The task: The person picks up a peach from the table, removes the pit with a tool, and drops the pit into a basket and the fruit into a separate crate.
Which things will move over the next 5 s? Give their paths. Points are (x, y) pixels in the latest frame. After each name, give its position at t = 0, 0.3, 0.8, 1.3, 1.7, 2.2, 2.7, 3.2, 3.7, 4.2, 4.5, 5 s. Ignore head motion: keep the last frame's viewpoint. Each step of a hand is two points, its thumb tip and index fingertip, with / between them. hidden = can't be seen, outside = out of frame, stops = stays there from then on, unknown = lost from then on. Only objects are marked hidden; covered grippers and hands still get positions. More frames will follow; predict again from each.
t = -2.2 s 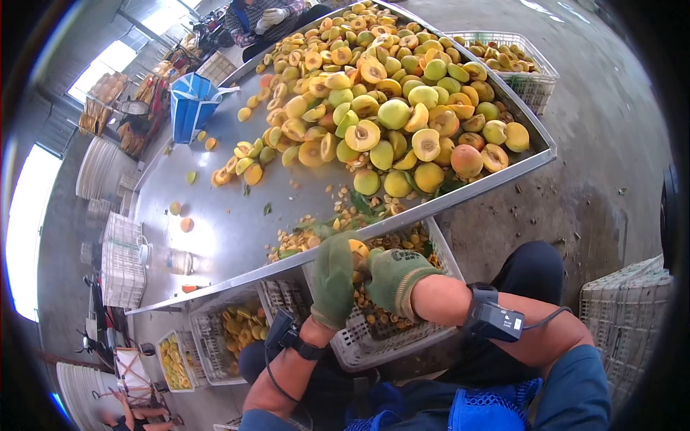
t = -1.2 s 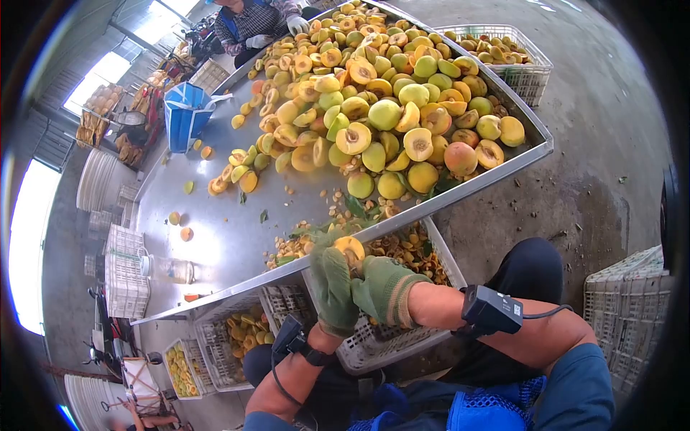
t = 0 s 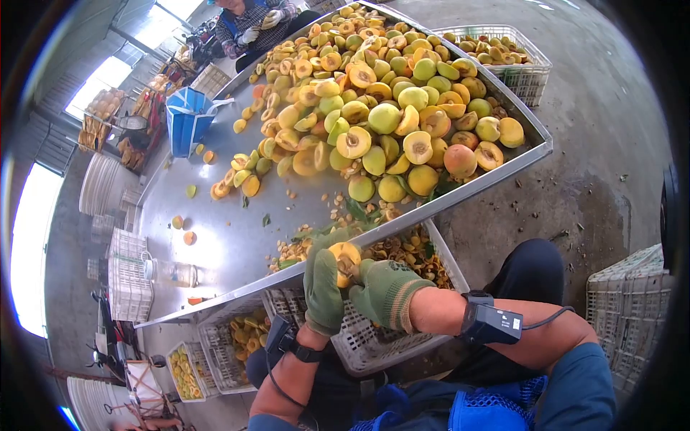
metal pitting tool: (354, 272) (354, 269) (361, 275) (362, 279) (360, 281) (363, 284) (362, 277) (359, 282) (362, 288) stops
yellow peach half: (344, 262) (345, 260) (352, 264) (355, 268) (349, 272) (349, 274) (352, 262) (350, 264) (355, 271) (364, 274) (361, 268) (362, 265)
left hand: (320, 254)/(339, 236) (321, 255)/(337, 236) (333, 255)/(351, 242) (338, 252)/(359, 245) (331, 254)/(355, 249) (331, 257)/(355, 250) (331, 253)/(350, 239) (338, 264)/(341, 242) (346, 264)/(356, 251) (354, 266)/(368, 255) (349, 260)/(364, 249) (354, 256)/(366, 248)
right hand: (352, 289)/(359, 284) (351, 289)/(357, 289) (361, 294)/(374, 296) (364, 299)/(374, 303) (361, 301)/(369, 301) (366, 303)/(373, 301) (360, 293)/(368, 285) (350, 304)/(360, 316) (358, 307)/(365, 314) (367, 318)/(369, 319) (365, 305)/(370, 301) (363, 301)/(370, 295)

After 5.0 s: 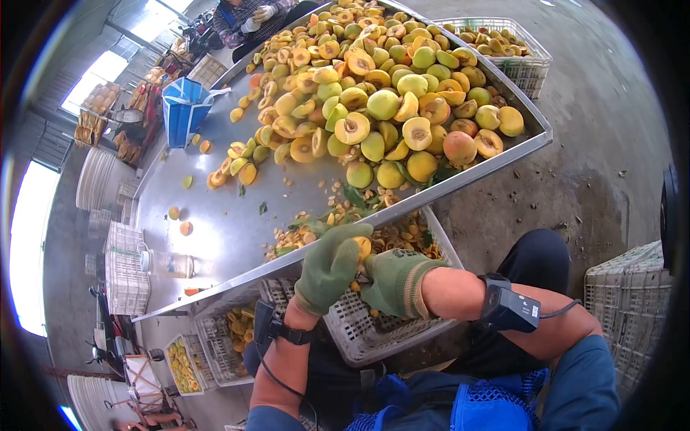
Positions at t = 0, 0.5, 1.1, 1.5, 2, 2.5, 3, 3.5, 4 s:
metal pitting tool: (363, 278) (366, 271) (364, 262) (363, 275) (359, 284) (359, 287) (358, 271) (355, 268) (364, 261)
yellow peach half: (361, 250) (357, 249) (350, 246) (362, 258) (358, 262) (359, 262) (355, 248) (353, 245) (312, 248)
left hand: (353, 241)/(365, 234) (347, 243)/(359, 232) (344, 250)/(350, 220) (349, 254)/(363, 238) (340, 260)/(359, 241) (341, 256)/(362, 239) (327, 245)/(352, 220) (325, 232)/(358, 221) (274, 231)/(314, 215)
right hand: (362, 288)/(368, 282) (368, 279)/(370, 275) (359, 292)/(368, 297) (364, 306)/(374, 312) (361, 313)/(371, 323) (364, 320)/(373, 327) (358, 304)/(364, 317) (356, 300)/(358, 312) (352, 291)/(352, 302)

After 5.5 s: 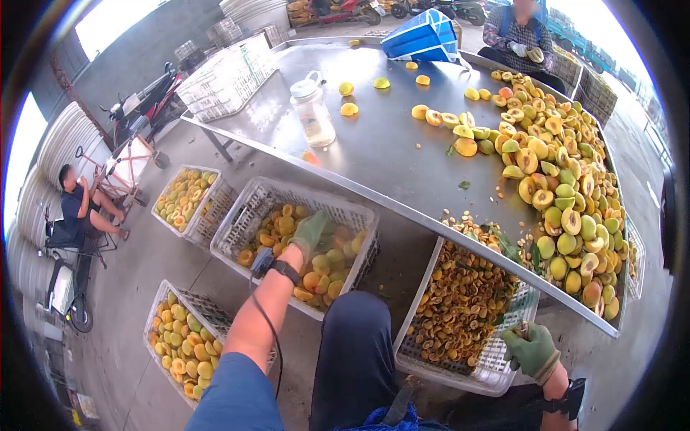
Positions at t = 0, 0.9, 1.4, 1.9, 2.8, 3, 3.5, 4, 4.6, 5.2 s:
metal pitting tool: (523, 330) (560, 300) (592, 294) (554, 273) (529, 290) (531, 287) (545, 284) (536, 294) hidden hidden
orange-yellow peach half: hidden hidden (535, 220) (532, 256) (534, 280) (529, 279) (525, 278) (529, 283) (536, 288) (537, 287)
left hand: (325, 212)/(333, 216) (545, 190)/(540, 169) (544, 223)/(539, 214) (534, 224)/(538, 236) (541, 267)/(539, 262) (534, 254)/(536, 262) (528, 249)/(531, 260) (535, 262)/(537, 263) (541, 276)/(540, 279) (543, 281)/(542, 277)
right hand: (508, 334)/(508, 344) (552, 301)/(550, 310) (596, 273)/(579, 278) (550, 280)/(542, 287) (528, 299)/(533, 293) (529, 296)/(530, 293) (541, 288)/(543, 288) (533, 302)/(539, 293) (521, 307)/(525, 298) (522, 309)/(527, 298)

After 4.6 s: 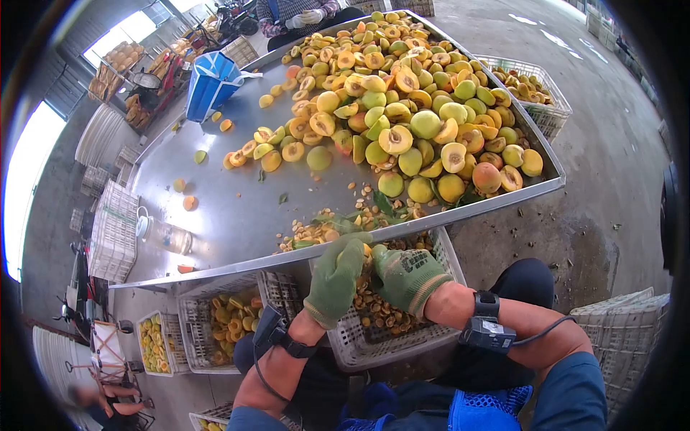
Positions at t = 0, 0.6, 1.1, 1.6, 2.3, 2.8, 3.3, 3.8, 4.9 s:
metal pitting tool: hidden hidden hidden (377, 273) (376, 262) (385, 271) (378, 266) (381, 273) (382, 306)
orange-yellow peach half: (364, 256) (365, 254) (364, 254) (372, 254) (366, 248) (379, 252) (373, 249) (381, 255) (338, 269)
left hand: (355, 245)/(368, 242) (362, 246)/(369, 238) (352, 242)/(364, 237) (361, 242)/(367, 233) (361, 255)/(364, 228) (367, 238)/(386, 239) (373, 248)/(377, 237) (377, 242)/(390, 245) (309, 250)/(347, 239)
right hand: (374, 276)/(377, 263) (379, 276)/(379, 261) (370, 281)/(374, 265) (370, 289)/(367, 287) (371, 286)/(372, 291) (383, 285)/(381, 275) (377, 281)/(377, 274) (389, 288)/(389, 281) (376, 332)/(389, 339)

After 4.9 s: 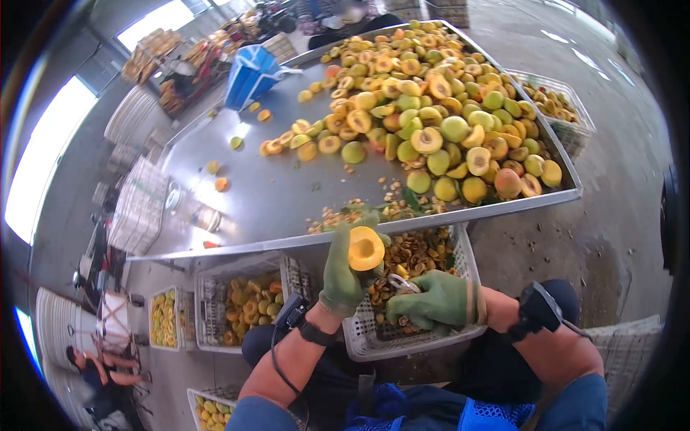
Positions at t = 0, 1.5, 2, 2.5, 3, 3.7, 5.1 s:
metal pitting tool: (402, 284) (411, 201) (402, 233) (408, 244) (410, 246) (404, 251) (416, 256)
green-skinned peach half: (354, 152) (390, 190) (396, 221) (403, 232) (397, 233) (403, 235) (416, 241)
left hand: (341, 226)/(375, 222) (384, 202)/(388, 166) (383, 208)/(396, 203) (390, 213)/(401, 213) (385, 223)/(393, 213) (389, 215)/(401, 217) (411, 220)/(420, 223)
right hand: (394, 308)/(404, 319) (400, 212)/(397, 223) (395, 247)/(396, 240) (400, 259)/(403, 253) (406, 264)/(405, 274) (394, 268)/(393, 270) (405, 275)/(408, 282)

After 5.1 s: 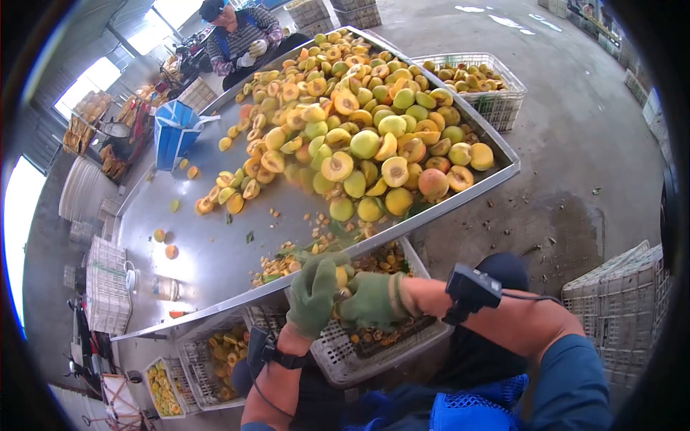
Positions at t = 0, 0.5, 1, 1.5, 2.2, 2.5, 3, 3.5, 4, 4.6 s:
metal pitting tool: (342, 296) (342, 300) (339, 306) (351, 309) (367, 313) (388, 255) (342, 259) (338, 266) (338, 278) (336, 280)
green-skinned peach half: (341, 279) (338, 284) (334, 291) (285, 328) hidden hidden hidden hidden hidden hidden
yellow-green peach half: (341, 208) (341, 208) (341, 208) (341, 208) (341, 208) (336, 222) (326, 255) (308, 263) (326, 272) (325, 274)
left hand: (325, 265)/(339, 261) (322, 274)/(340, 267) (301, 281)/(332, 267) (246, 316)/(285, 298) (322, 229)/(310, 227) (338, 200)/(331, 207) (292, 248)/(324, 232) (284, 260)/(301, 237) (296, 262)/(322, 250) (302, 259)/(322, 250)
right hand: (335, 317)/(341, 322) (345, 327)/(355, 332) (345, 322)/(359, 335) (335, 353)/(363, 381) (352, 323)/(370, 326) (375, 269)/(384, 279) (333, 275)/(342, 278) (335, 281)/(347, 270) (336, 290)/(330, 269) (335, 296)/(333, 274)

